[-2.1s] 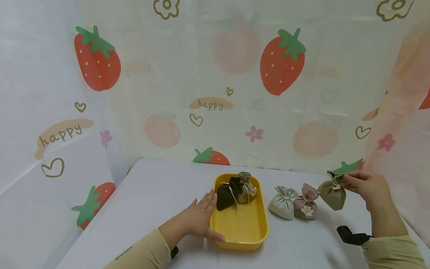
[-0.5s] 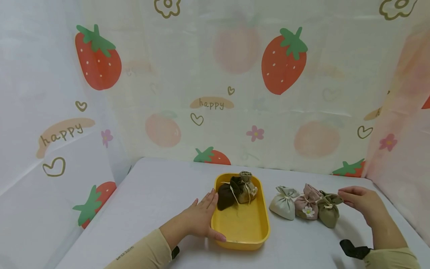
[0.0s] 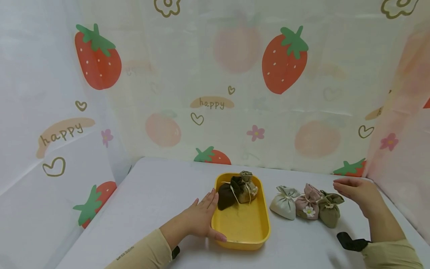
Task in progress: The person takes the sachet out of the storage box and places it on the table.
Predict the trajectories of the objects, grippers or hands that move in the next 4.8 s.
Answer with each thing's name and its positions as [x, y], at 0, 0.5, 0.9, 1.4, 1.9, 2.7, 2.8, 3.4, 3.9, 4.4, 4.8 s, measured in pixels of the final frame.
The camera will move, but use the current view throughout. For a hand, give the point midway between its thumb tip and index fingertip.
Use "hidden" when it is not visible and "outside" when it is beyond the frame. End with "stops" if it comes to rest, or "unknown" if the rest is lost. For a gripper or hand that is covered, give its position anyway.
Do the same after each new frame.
beige drawstring sachet: [248, 189] [248, 189] [248, 189] [248, 189] [248, 189] [248, 189] [248, 189] [249, 190] [249, 188] [251, 183] [253, 178]
right hand: [322, 179] [302, 170] [283, 164] [263, 161] [248, 164] [241, 169] [240, 170] [243, 174] [246, 171] [248, 167] [251, 162]

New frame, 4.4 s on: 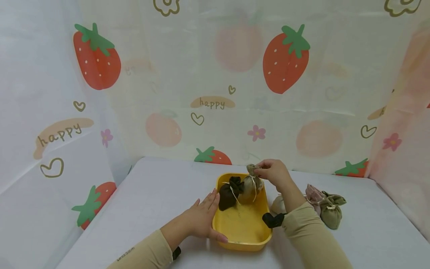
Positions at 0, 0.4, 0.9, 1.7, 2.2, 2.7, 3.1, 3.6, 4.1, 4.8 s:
beige drawstring sachet: [252, 184] [254, 178] [261, 179] [280, 186] [291, 196] [296, 208] [292, 220] [291, 223] [292, 214] [292, 214]
right hand: [248, 167] [252, 162] [258, 163] [280, 169] [295, 177] [299, 188] [291, 199] [288, 200] [290, 193] [280, 178]

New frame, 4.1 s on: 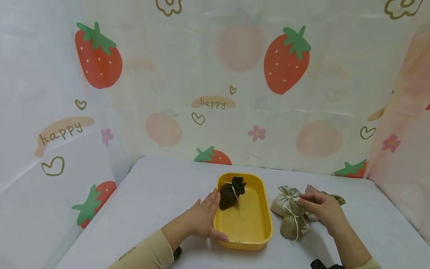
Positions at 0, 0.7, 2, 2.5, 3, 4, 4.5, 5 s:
dark brown drawstring sachet: [230, 194] [230, 194] [230, 194] [230, 194] [231, 194] [238, 193] [247, 189] [262, 186]
right hand: [290, 193] [280, 178] [239, 173] [235, 179] [235, 183] [241, 173] [250, 167] [265, 163]

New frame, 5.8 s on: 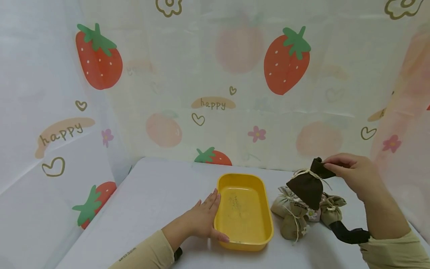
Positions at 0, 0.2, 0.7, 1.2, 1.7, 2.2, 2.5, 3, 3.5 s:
dark brown drawstring sachet: [308, 186] [321, 187] [336, 200] [332, 218] [329, 224] [328, 227] stops
right hand: [313, 161] [326, 162] [339, 177] [334, 196] [328, 200] [322, 204] [326, 200] [326, 193] [313, 172]

